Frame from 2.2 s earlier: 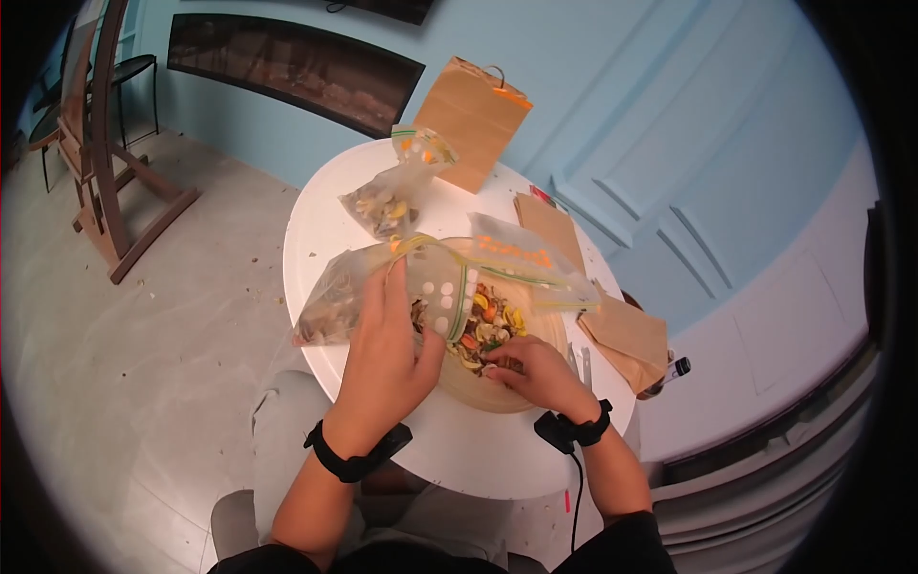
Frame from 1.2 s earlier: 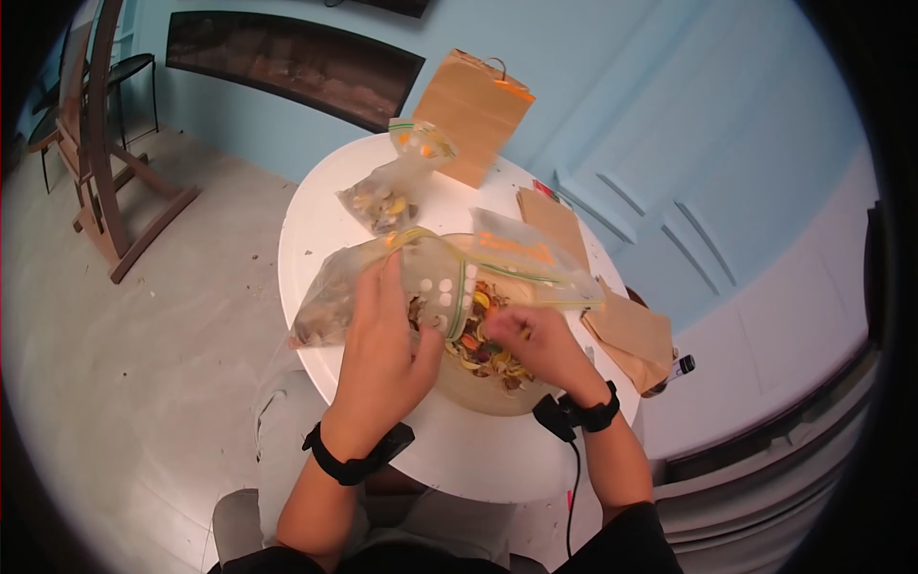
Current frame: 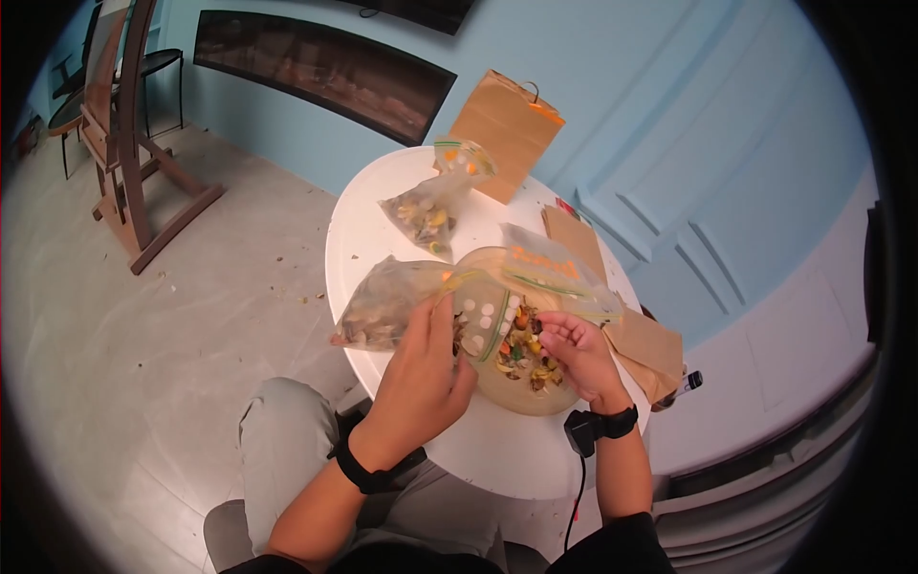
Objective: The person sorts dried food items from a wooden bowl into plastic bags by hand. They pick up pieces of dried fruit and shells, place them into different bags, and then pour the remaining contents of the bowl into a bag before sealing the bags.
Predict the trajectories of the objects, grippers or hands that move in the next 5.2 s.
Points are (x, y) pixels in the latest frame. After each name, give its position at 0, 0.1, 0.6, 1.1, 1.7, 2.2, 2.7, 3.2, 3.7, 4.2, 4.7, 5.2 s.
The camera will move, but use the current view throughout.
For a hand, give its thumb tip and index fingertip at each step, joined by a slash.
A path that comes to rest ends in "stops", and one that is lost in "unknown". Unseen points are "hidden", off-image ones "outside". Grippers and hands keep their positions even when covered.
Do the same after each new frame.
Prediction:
zip bag filled with pale shells and brown pieces: (413, 304) (413, 305) (415, 308) (427, 303) (431, 298) (428, 297) (432, 295) stops
left hand: (463, 359)/(453, 289) (463, 360)/(452, 291) (468, 359)/(460, 293) (468, 346)/(453, 277) (467, 335)/(453, 263) (468, 336)/(456, 266) (460, 330)/(443, 259) (463, 328)/(443, 260) (472, 333)/(454, 265) stops
right hand: (542, 335)/(536, 318) (543, 337)/(538, 319) (536, 350)/(531, 332) (521, 327)/(515, 311) (524, 352)/(521, 338) (543, 326)/(534, 317) (524, 313)/(515, 307) (499, 346)/(500, 344) (530, 327)/(521, 331) (540, 306)/(539, 300) (527, 346)/(526, 328) (534, 335)/(534, 333)

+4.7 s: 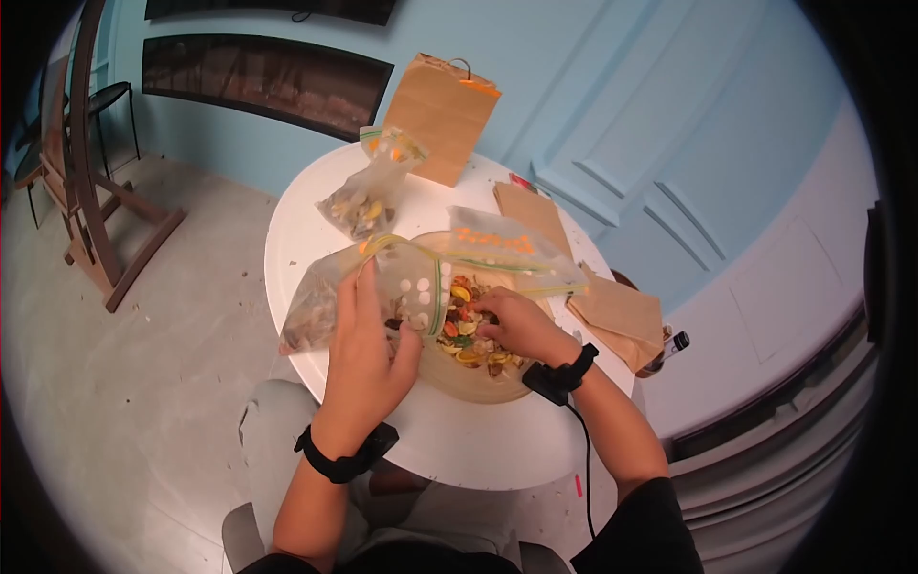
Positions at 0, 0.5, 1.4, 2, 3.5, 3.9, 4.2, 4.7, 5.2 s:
right hand: (480, 331)/(477, 312) (486, 319)/(486, 316) (479, 338)/(485, 336) (466, 302)/(452, 293) (481, 298)/(481, 294) (484, 330)/(492, 327) (478, 330)/(486, 326) (473, 301)/(478, 302) (485, 301)/(484, 287)

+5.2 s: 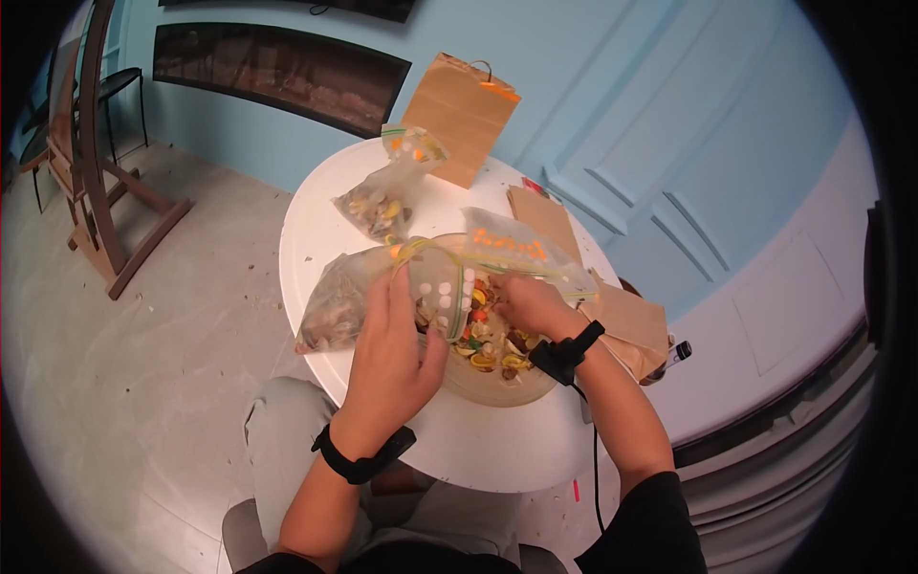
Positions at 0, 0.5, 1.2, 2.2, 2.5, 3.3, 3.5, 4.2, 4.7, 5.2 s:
right hand: (500, 304)/(499, 290) (506, 311)/(505, 306) (493, 334)/(490, 313) (481, 315)/(460, 287) (501, 298)/(498, 293) (506, 329)/(509, 329) (507, 325)/(511, 324) (493, 306)/(491, 300) (494, 343)/(491, 339) (487, 306)/(485, 299)

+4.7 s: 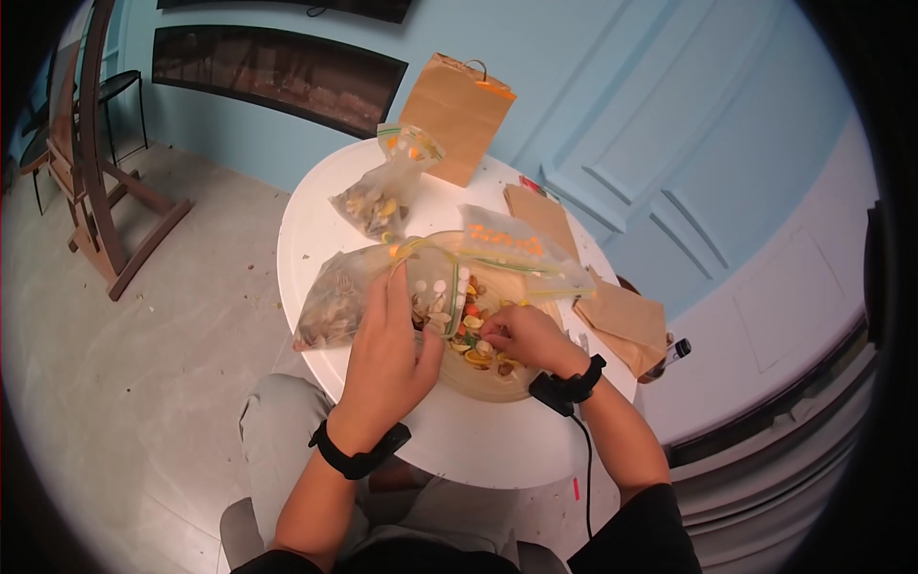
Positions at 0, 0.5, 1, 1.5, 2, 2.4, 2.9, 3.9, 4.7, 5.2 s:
right hand: (490, 339)/(487, 336) (482, 301)/(479, 295) (503, 332)/(506, 326) (499, 322)/(494, 311) (499, 337)/(498, 333) (500, 338)/(501, 336) (511, 329)/(510, 323) (532, 315)/(527, 308) (530, 323)/(530, 325) (525, 319)/(526, 320)

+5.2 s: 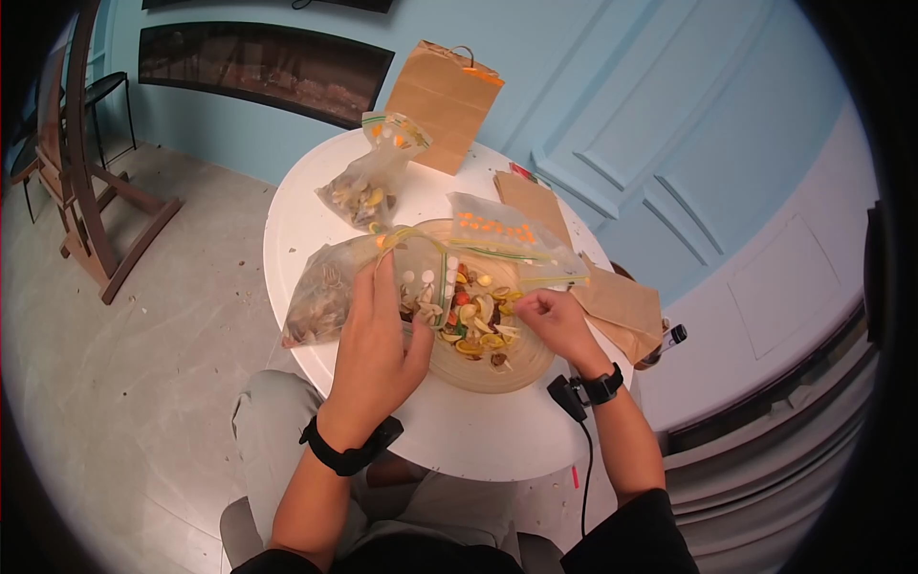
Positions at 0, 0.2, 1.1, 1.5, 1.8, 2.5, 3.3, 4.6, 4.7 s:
right hand: (517, 307)/(518, 309) (496, 298)/(501, 299) (499, 281)/(498, 281) (468, 290)/(464, 283) (493, 336)/(488, 324) (497, 323)/(495, 313) (479, 328)/(473, 320) (482, 329)/(480, 314) (486, 329)/(484, 316)

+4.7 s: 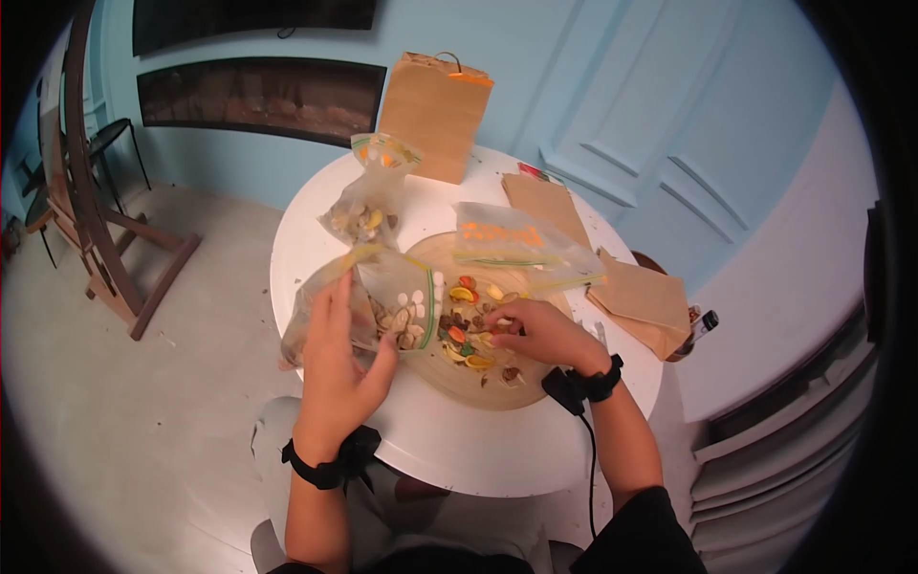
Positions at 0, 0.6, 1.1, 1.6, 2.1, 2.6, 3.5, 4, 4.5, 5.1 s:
zip bag filled with pale shells and brown pieces: (359, 306) (326, 271) (348, 258) (373, 277) stops
nearly empty zip bag with yellow pieces: (565, 267) (565, 267) (565, 267) (565, 267) (565, 267) (565, 267) (600, 203) (601, 225) (475, 393) (480, 367)
empty zip bag with orange lettering: (502, 234) (502, 234) (502, 234) (502, 234) (505, 228) (515, 197) (496, 229) stops
left hand: (380, 342)/(353, 268) (328, 256)/(310, 252) (362, 246)/(342, 243) (511, 261)/(506, 219) (494, 249)/(477, 235) (516, 193)/(509, 176) (604, 155)/(588, 162) (576, 141)/(572, 115) (398, 428)/(406, 382) (462, 416)/(464, 354)
right hand: (494, 343)/(492, 329) (501, 354)/(495, 338) (504, 347)/(500, 339) (506, 341)/(502, 332) (511, 339)/(508, 320) (519, 341)/(511, 335) (513, 344)/(508, 340) (523, 335)/(512, 301) (525, 321)/(520, 298) (529, 319)/(527, 302)

